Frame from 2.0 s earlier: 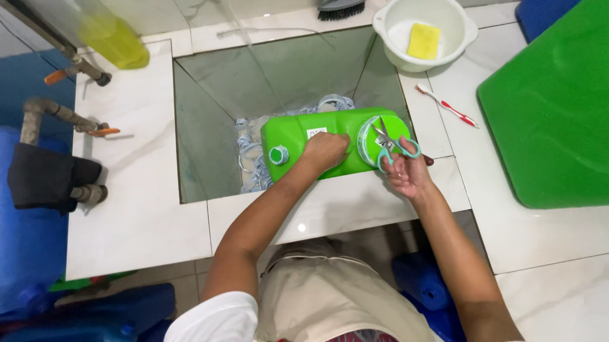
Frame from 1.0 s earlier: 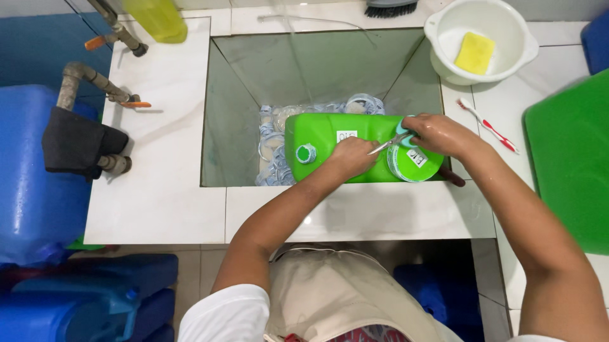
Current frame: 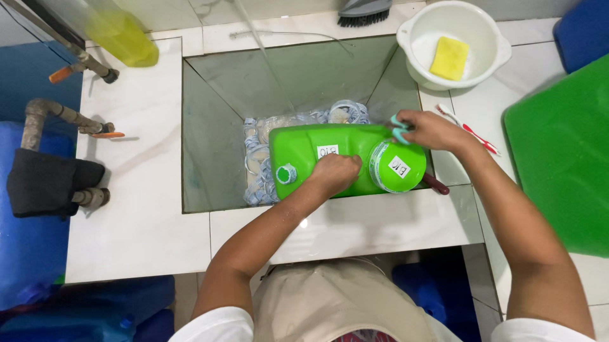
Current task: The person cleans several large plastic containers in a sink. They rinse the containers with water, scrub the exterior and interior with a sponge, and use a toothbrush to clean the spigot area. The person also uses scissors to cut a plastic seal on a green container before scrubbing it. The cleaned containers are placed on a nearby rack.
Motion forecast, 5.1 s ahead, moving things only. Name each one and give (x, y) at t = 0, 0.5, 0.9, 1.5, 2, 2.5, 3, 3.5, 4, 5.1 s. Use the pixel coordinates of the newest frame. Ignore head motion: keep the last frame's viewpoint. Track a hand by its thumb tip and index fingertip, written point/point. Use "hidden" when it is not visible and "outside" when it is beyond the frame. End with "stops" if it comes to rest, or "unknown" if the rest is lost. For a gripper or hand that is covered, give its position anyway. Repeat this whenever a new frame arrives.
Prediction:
green plastic jug with labeled cap: (344, 160) (344, 161) (314, 148) (281, 134) (279, 130) (284, 132) (295, 128) (311, 119) (331, 111) (236, 113)
teal-handled scissors: (397, 129) (372, 129) (392, 94) (407, 70) (336, 154) (347, 145) (337, 159) (349, 175) (360, 174) (406, 125)
large blue-white plastic cap seal: (375, 165) (375, 165) (392, 123) (389, 140) (330, 84) hidden hidden hidden hidden hidden
small blue-white plastic spout seal: (285, 174) (285, 174) (242, 170) (249, 186) (313, 129) (331, 136) hidden hidden hidden hidden
left hand: (355, 175)/(349, 168) (352, 176)/(347, 170) (316, 158)/(303, 149) (258, 116)/(258, 120) (269, 88)/(271, 91) (280, 97)/(284, 99) (301, 101)/(305, 103) (334, 99)/(336, 102) (368, 102)/(368, 107) (135, 121)/(119, 110)
right hand: (397, 137)/(395, 126) (388, 137)/(385, 125) (404, 101)/(404, 95) (410, 76)/(420, 72) (347, 147)/(341, 169) (356, 126)/(347, 147) (355, 152)/(355, 143) (368, 164)/(363, 156) (371, 168)/(369, 159) (398, 138)/(407, 127)

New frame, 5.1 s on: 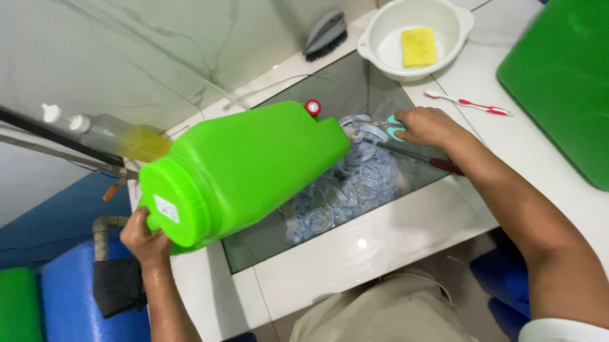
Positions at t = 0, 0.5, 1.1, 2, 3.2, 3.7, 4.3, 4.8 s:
green plastic jug with labeled cap: (245, 171) (296, 168) (321, 147) (311, 171) (293, 190) (292, 183) (296, 172) (283, 182)
teal-handled scissors: (389, 125) (474, 135) (466, 136) (450, 138) stops
yellow sponge: (418, 47) (418, 47) (380, 33) hidden (277, 200) (286, 172) (378, 14) (389, 53)
left hand: (168, 209)/(153, 206) (257, 179)/(246, 168) (325, 141)/(309, 137) (313, 169)/(296, 170) (249, 200)/(248, 215) (246, 194)/(248, 203) (261, 179)/(256, 186) (229, 183)/(238, 197)
right hand: (399, 134)/(404, 121) (481, 139)/(482, 136) (377, 34)/(385, 32) (297, 127)/(303, 123) (291, 198)/(281, 191) (296, 182)/(299, 159) (382, 38)/(393, 24) (238, 110)/(241, 118)

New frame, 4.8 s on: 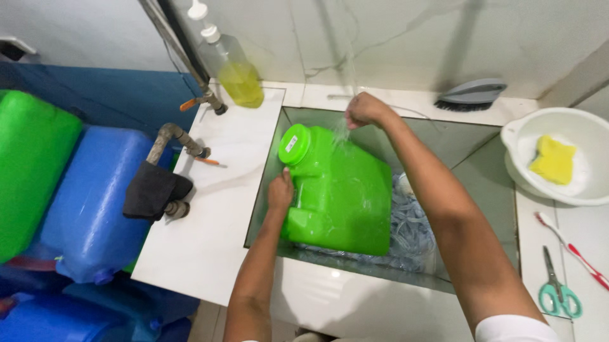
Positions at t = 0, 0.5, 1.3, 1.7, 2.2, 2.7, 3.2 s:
green plastic jug with labeled cap: (335, 193) (335, 193) (333, 193) (332, 192) (335, 193) (327, 192) (318, 194)
orange tap lever: (189, 105) (189, 105) (189, 105) (189, 105) (189, 105) (189, 107) (200, 114)
left hand: (289, 163)/(286, 178) (317, 144)/(318, 143) (337, 131)/(341, 125) (292, 171)/(286, 166) (327, 128)/(329, 124) (221, 96)/(205, 82) (223, 109)/(200, 101)
right hand: (345, 109)/(342, 117) (348, 103)/(338, 110) (344, 100)/(339, 109) (350, 101)/(344, 112) (345, 95)/(338, 102) (315, 151)/(315, 162) (284, 194)/(291, 187)

